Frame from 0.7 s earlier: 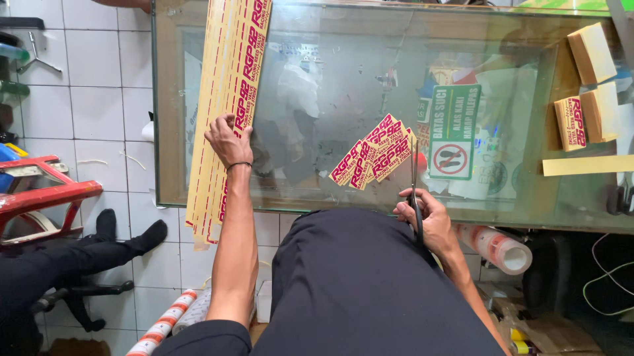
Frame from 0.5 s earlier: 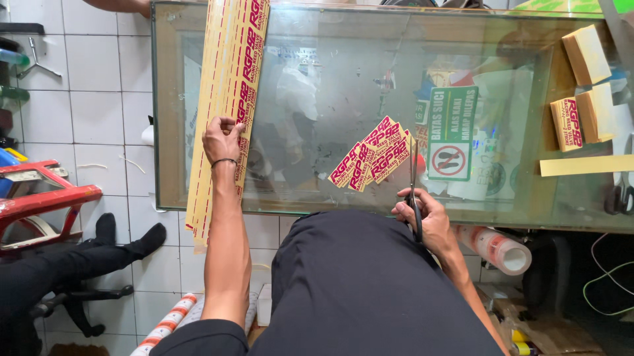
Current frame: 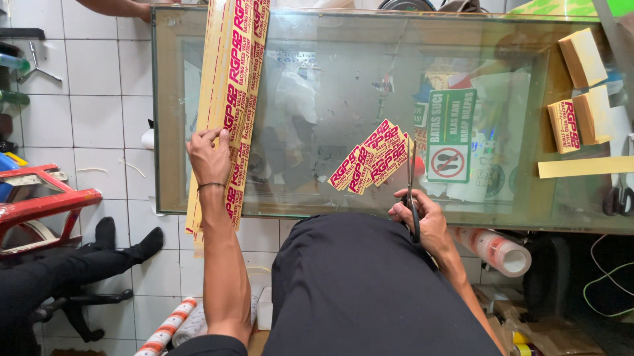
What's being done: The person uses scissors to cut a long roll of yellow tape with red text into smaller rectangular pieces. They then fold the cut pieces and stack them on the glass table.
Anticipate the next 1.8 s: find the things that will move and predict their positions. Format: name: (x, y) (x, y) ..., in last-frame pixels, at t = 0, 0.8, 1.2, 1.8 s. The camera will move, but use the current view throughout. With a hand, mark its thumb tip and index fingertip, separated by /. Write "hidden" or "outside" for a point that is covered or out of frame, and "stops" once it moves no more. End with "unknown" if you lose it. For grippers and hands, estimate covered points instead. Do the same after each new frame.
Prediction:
black-handled scissors: (412, 198) (406, 158) (401, 173) (398, 220)
long yellow tape strip with red text: (232, 107) (351, 204) (353, 187) (347, 182)
left hand: (221, 132)/(223, 132) (316, 236)/(330, 241) (365, 183)/(371, 175) (370, 172)/(370, 179)
right hand: (395, 207)/(396, 195) (376, 161)/(385, 150) (367, 185)/(385, 167) (385, 236)/(387, 213)

